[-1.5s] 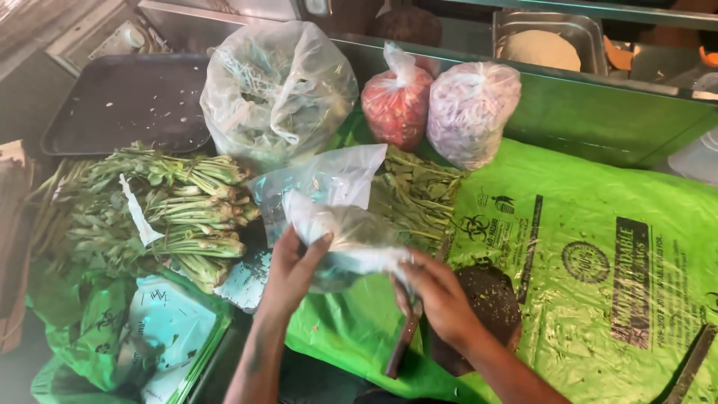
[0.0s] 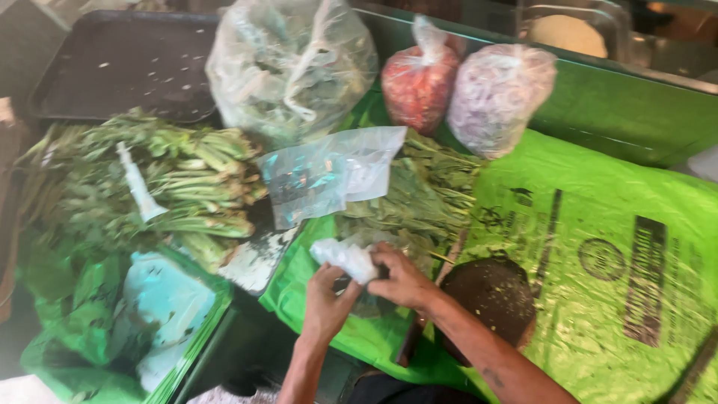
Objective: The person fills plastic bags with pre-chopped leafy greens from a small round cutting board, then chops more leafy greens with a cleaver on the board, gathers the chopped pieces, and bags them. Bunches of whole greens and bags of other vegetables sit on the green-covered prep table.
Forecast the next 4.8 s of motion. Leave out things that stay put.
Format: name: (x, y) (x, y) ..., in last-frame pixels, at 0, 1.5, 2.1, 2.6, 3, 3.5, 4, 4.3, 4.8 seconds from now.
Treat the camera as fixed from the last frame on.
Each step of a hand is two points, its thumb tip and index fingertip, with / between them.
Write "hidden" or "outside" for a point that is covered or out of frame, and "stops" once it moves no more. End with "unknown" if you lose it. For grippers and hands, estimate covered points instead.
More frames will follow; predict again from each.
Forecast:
small clear bag of chopped greens: (361, 281) (602, 150) (570, 149) stops
empty clear plastic bag: (329, 176) (329, 176) (329, 176) (301, 157) (304, 159) (310, 167) stops
bunch of leafy greens: (398, 224) (398, 224) (398, 224) (398, 224) (398, 224) (398, 224) (391, 197) (408, 198) (410, 196)
left hand: (356, 277)/(356, 265) (463, 258)/(465, 242) (398, 221)/(380, 188) (291, 172)/(292, 164) (308, 175)/(302, 176) (426, 271)/(434, 252) (425, 232)/(438, 218) (436, 233)/(470, 193) (441, 239)/(463, 208)
right hand: (371, 286)/(359, 262) (656, 129)/(669, 97) (529, 229)/(531, 218) (477, 305)/(484, 290) (465, 326)/(475, 311) (469, 363)/(480, 342) (492, 375)/(500, 362) (489, 373)/(498, 359) (481, 360)/(490, 348)

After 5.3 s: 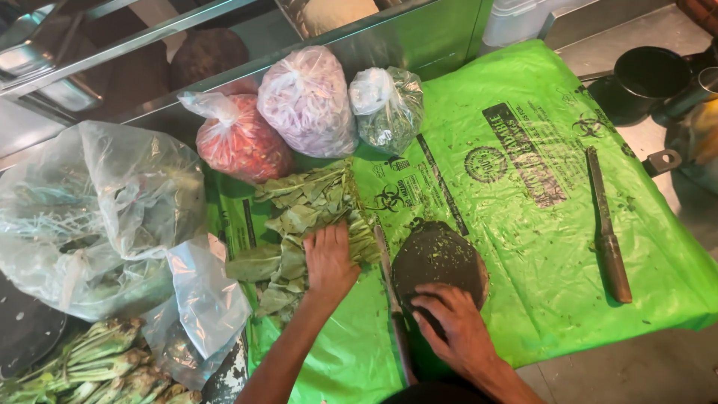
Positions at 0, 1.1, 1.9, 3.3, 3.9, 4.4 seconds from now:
bunch of leafy greens: (305, 256) (309, 246) (380, 271) (382, 279) stops
long knife with wooden handle: (606, 224) (606, 224) (606, 224) (571, 225) (489, 300) (466, 269)
left hand: (356, 264)/(344, 223) (328, 263)/(310, 227) (427, 276)/(418, 242) (442, 278)/(422, 239) stops
right hand: (420, 318)/(418, 302) (336, 264)/(340, 241) (470, 281)/(471, 262) (583, 259)/(605, 244) (500, 309)/(495, 290) (480, 285)/(484, 279)

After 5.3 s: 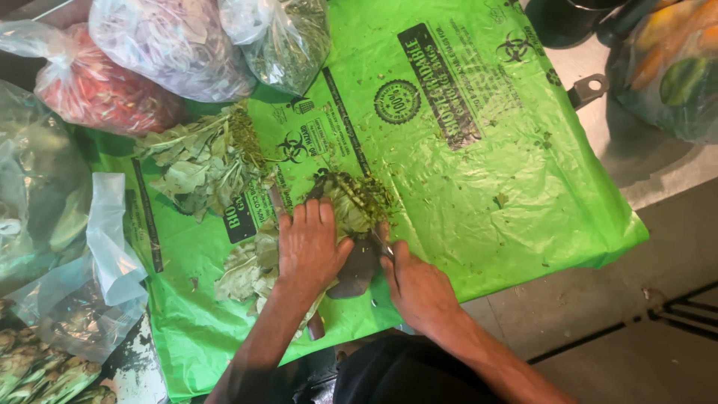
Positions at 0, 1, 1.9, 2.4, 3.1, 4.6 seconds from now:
bunch of leafy greens: (295, 247) (292, 250) (285, 253) stops
long knife with wooden handle: (380, 236) (398, 267) (393, 267) (368, 242) (373, 250) (408, 200)
right hand: (384, 262)/(400, 260) (409, 295)/(423, 292) (409, 298)/(422, 291) (377, 260)/(394, 258) (382, 270)/(401, 268) (428, 223)/(438, 224)

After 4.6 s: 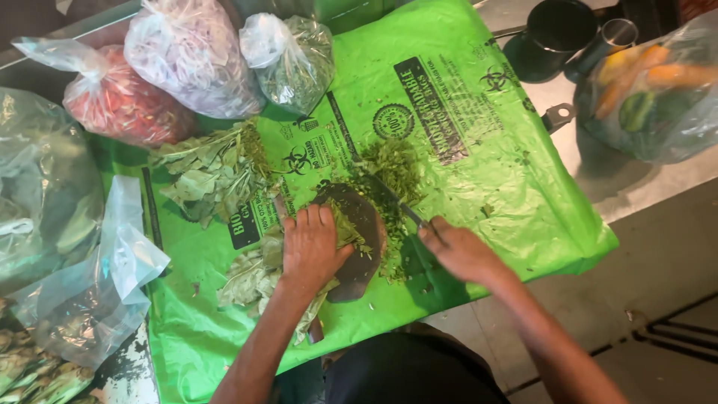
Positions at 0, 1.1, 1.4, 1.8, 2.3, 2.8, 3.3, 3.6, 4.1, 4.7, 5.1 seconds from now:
bunch of leafy greens: (287, 258) (291, 263) (288, 272) (290, 274) (290, 268) (292, 268) (298, 265) (299, 264) (297, 266) stops
long knife with wooden handle: (404, 209) (337, 186) (329, 184) (330, 184) (342, 185) (382, 251) (395, 271) (400, 262) (372, 229) (385, 259) (379, 260)
left hand: (352, 249)/(326, 213) (348, 251)/(338, 202) (350, 254)/(335, 217) (350, 259)/(342, 234) stops
right hand: (422, 230)/(430, 233) (366, 233)/(364, 208) (361, 238)/(361, 213) (362, 237)/(360, 210) (360, 236)/(362, 202) (403, 292)/(409, 272) (405, 299)/(420, 297) (412, 298)/(424, 291) (366, 276)/(364, 266) (392, 290)/(403, 272) (384, 282)/(399, 283)

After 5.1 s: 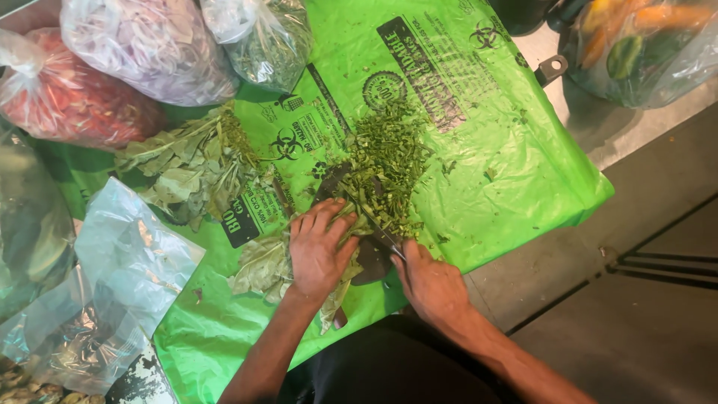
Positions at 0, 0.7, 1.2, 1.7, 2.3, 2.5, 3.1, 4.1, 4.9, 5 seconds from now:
bunch of leafy greens: (298, 258) (304, 257) (298, 256) (303, 255) (302, 254) (303, 257) (314, 242) (313, 237) (316, 247) (317, 244)
long knife with wooden handle: (387, 239) (391, 242) (393, 247) (398, 249) (393, 196) (354, 182) (353, 171) (331, 178) (351, 186) (368, 186)
left hand: (355, 241)/(353, 218) (356, 246)/(353, 216) (354, 249)/(353, 218) (350, 249)/(354, 214) (352, 249)/(352, 211) (355, 252)/(354, 214) (362, 235)/(366, 200) (367, 227)/(359, 213) (361, 240)/(361, 217) (360, 241)/(361, 217)
right hand: (395, 261)/(410, 259) (401, 265)/(418, 265) (402, 270)/(413, 261) (413, 279)/(429, 277) (407, 249)/(423, 240) (382, 244)/(379, 193) (385, 224)/(378, 175) (377, 226)/(373, 181) (388, 236)/(376, 187) (400, 235)/(402, 201)

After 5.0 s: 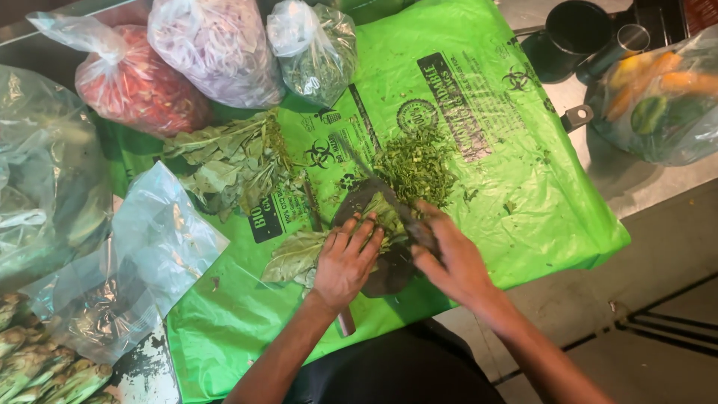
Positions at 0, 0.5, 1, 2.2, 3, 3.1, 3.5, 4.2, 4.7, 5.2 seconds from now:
long knife with wooden handle: (390, 200) (415, 259) (425, 265) (412, 258) (403, 253) (402, 250) (418, 263) (418, 260) (403, 260) (416, 265)
right hand: (416, 250)/(421, 217) (423, 286)/(431, 272) (438, 304)/(453, 301) (418, 280)/(432, 278) (414, 279)/(428, 275) (411, 275)/(426, 274) (429, 293)/(445, 289) (428, 291)/(445, 289) (409, 280)/(424, 280) (428, 296)/(441, 289)

